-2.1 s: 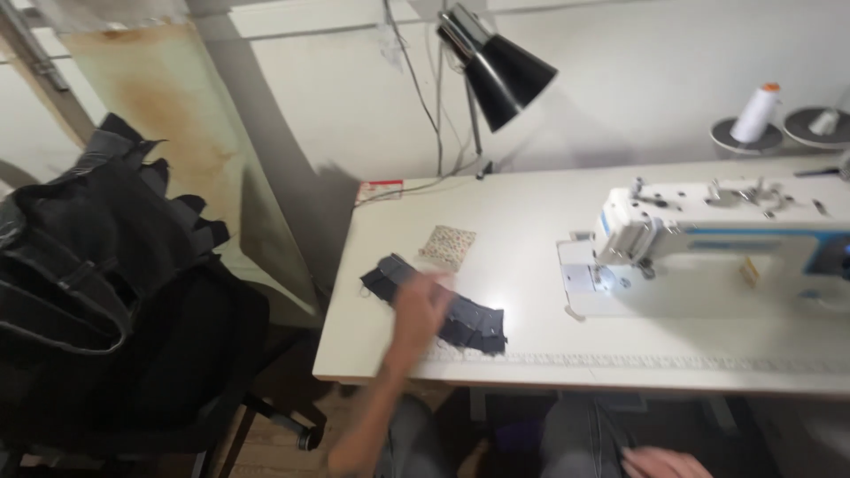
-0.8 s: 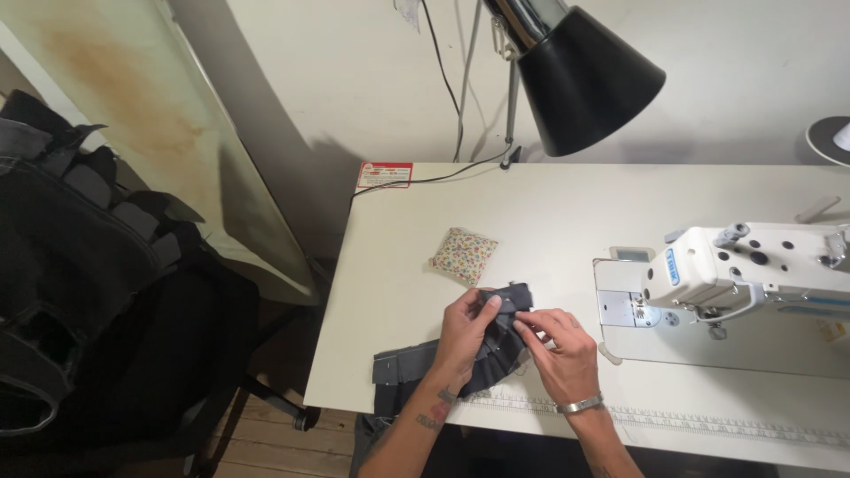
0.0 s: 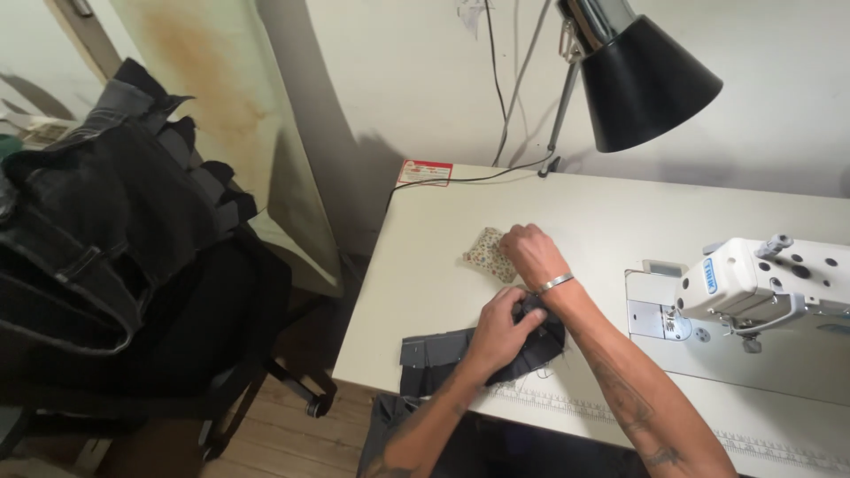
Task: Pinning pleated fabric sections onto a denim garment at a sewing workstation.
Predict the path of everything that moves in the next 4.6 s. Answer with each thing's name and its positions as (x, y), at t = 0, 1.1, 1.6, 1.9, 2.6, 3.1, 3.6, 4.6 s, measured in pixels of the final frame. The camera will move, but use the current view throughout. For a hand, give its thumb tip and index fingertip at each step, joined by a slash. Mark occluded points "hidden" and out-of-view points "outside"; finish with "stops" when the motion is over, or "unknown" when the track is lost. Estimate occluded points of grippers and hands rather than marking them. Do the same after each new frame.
pleated dark gray fabric strip: (471, 356) (502, 360) (451, 352) (463, 366) (447, 336) (457, 333) (436, 319) (440, 316)
left hand: (545, 313)/(533, 301) (482, 323)/(471, 316) (441, 331)/(424, 316) (445, 318)/(436, 311) (434, 318)/(400, 292) (434, 311)/(410, 291) (435, 323)/(381, 289) (428, 313)/(404, 295)
right hand: (505, 252)/(504, 248) (538, 287)/(539, 289) (503, 254)/(505, 248) (462, 318)/(464, 313) (498, 244)/(501, 245) (448, 311)/(454, 305) (507, 239)/(509, 240) (442, 308)/(444, 303)

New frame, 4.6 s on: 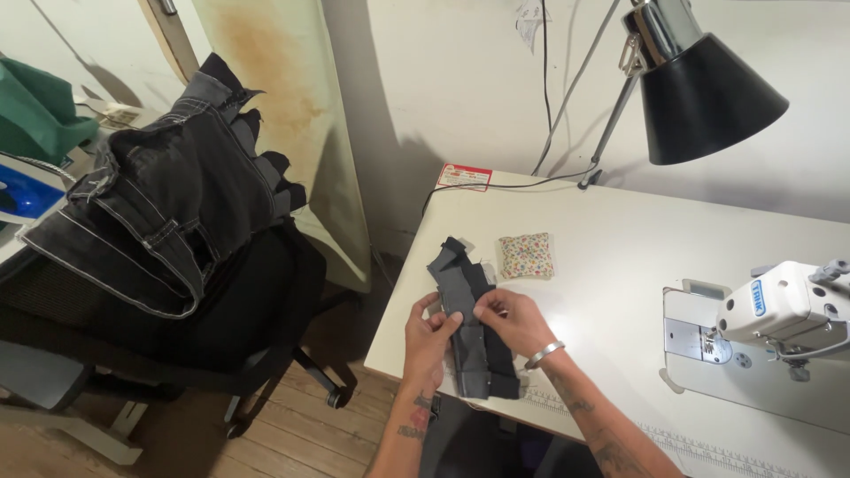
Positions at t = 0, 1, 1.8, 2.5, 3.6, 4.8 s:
pleated dark gray fabric strip: (471, 319) (456, 303) (454, 294) (456, 282) (454, 282) (423, 356)
floral pincushion: (525, 256) (525, 256) (525, 256) (525, 256) (525, 256) (484, 223)
left hand: (460, 315)/(436, 296) (458, 325)/(421, 299) (458, 317)/(425, 296) (469, 319)/(452, 312) (472, 321)/(445, 309) (390, 390)/(372, 371)
right hand: (474, 311)/(477, 306) (476, 295)/(478, 290) (481, 333)/(486, 318) (488, 318)/(489, 315) (489, 334)/(491, 329) (509, 266)/(511, 250)

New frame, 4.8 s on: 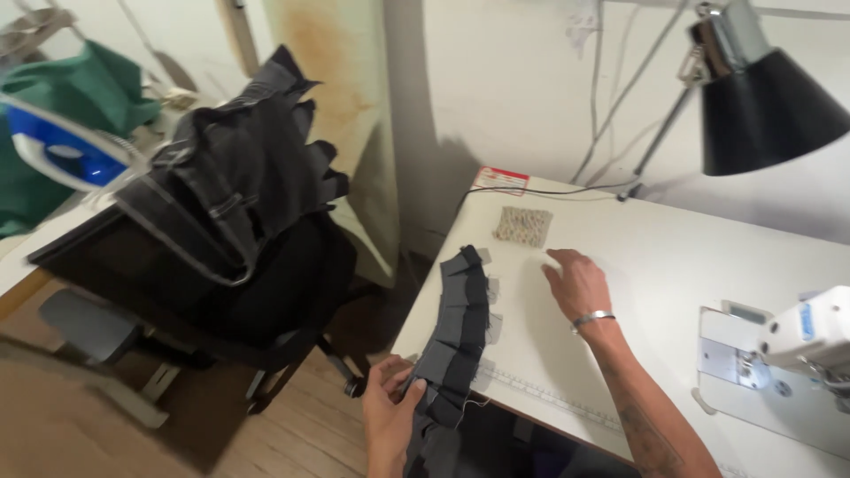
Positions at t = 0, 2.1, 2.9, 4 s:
pleated dark gray fabric strip: (454, 348) outside outside outside
black denim skirt with pleated hem: (239, 173) (510, 302) (548, 307) (560, 349)
floral pincushion: (523, 226) hidden hidden (512, 208)
left hand: (420, 377)/(403, 357) (499, 50)/(466, 86) (556, 170)/(553, 162) (430, 317)/(435, 303)
right hand: (546, 271)/(548, 255) outside/(782, 466) (715, 413)/(681, 397) (771, 446)/(776, 450)

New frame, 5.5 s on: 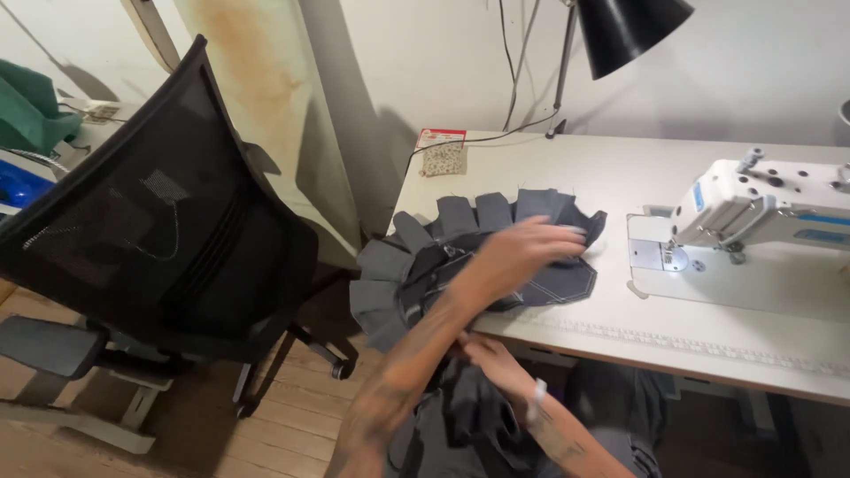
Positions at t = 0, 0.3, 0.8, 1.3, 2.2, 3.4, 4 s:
pleated dark gray fabric strip: (458, 405) (588, 405) (642, 333) (628, 348) (624, 380) (581, 319) (501, 325)
black denim skirt with pleated hem: (471, 266) (479, 275) (535, 240) (543, 225) (501, 246) (496, 208) (497, 210)
left hand: (542, 258)/(575, 254) (424, 308)/(432, 289) (488, 256)/(505, 237) (453, 185)/(462, 180) (427, 164)/(428, 161) (450, 269)/(456, 248) (469, 291)/(472, 281)
right hand: (461, 347)/(447, 353) (523, 335)/(509, 325) (606, 273)/(608, 271) (580, 292)/(578, 281) (576, 317)/(569, 307) (551, 291)/(575, 289) (516, 301)/(535, 319)

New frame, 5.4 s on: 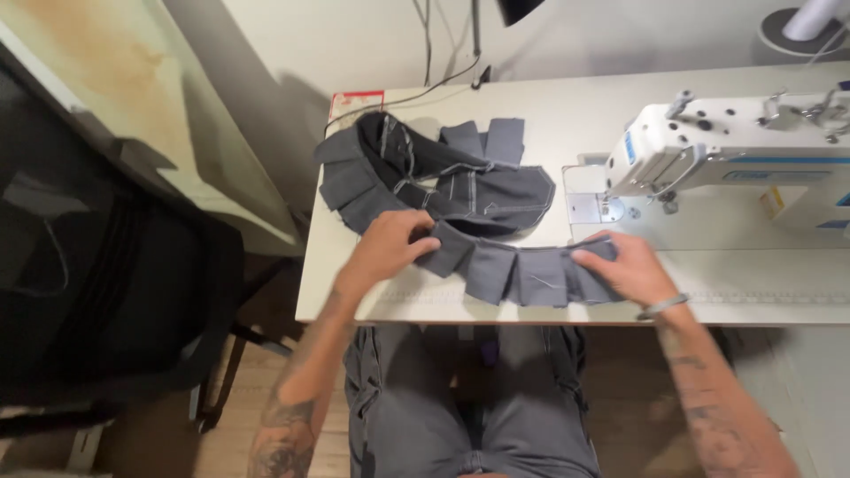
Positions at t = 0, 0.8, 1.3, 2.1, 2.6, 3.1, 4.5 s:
pleated dark gray fabric strip: (518, 272) (533, 276) (532, 283) (514, 305) (514, 309) (516, 202) (569, 335)
black denim skirt with pleated hem: (425, 179) (425, 179) (425, 179) (425, 179) (431, 179) (416, 195) (486, 203)
left hand: (438, 242)/(431, 229) (529, 297)/(539, 257) (532, 304)/(532, 251) (479, 304)/(488, 274) (387, 229)/(376, 243) (375, 241)/(373, 256) (415, 227)/(390, 238)
right hand: (575, 256)/(581, 246) (743, 333)/(744, 326) (707, 338)/(710, 327) (522, 282)/(521, 260) (470, 278)/(474, 268) (478, 187)/(481, 183) (543, 305)/(551, 311)

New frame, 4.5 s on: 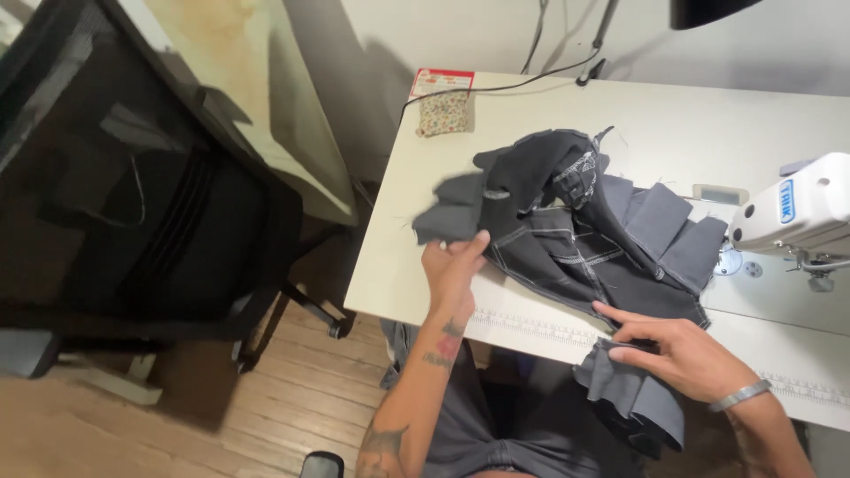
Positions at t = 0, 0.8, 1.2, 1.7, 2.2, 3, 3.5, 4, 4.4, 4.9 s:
pleated dark gray fabric strip: (635, 398) (542, 411) (633, 326) (658, 256) (647, 297) (565, 266) (647, 362) (787, 417) (793, 175) (738, 402)
black denim skirt with pleated hem: (571, 228) (572, 237) (541, 230) (548, 203) (524, 210) (562, 175) (496, 251) (577, 210) (591, 226) (560, 235)
left hand: (482, 236)/(451, 239) (459, 259)/(458, 257) (450, 251)/(450, 240) (414, 219)/(459, 207) (443, 189)/(474, 167) (459, 229)/(490, 212) (487, 206)/(474, 179) (357, 86)/(437, 48) (481, 257)/(490, 216) (460, 315)/(466, 299)
right hand: (611, 356)/(619, 364) (536, 370)/(527, 362) (602, 251)/(601, 254) (631, 190)/(641, 189) (615, 250)/(601, 267) (561, 194)/(559, 191) (626, 318)/(607, 317) outside/(829, 360) (720, 93)/(722, 97) (806, 398)/(781, 326)

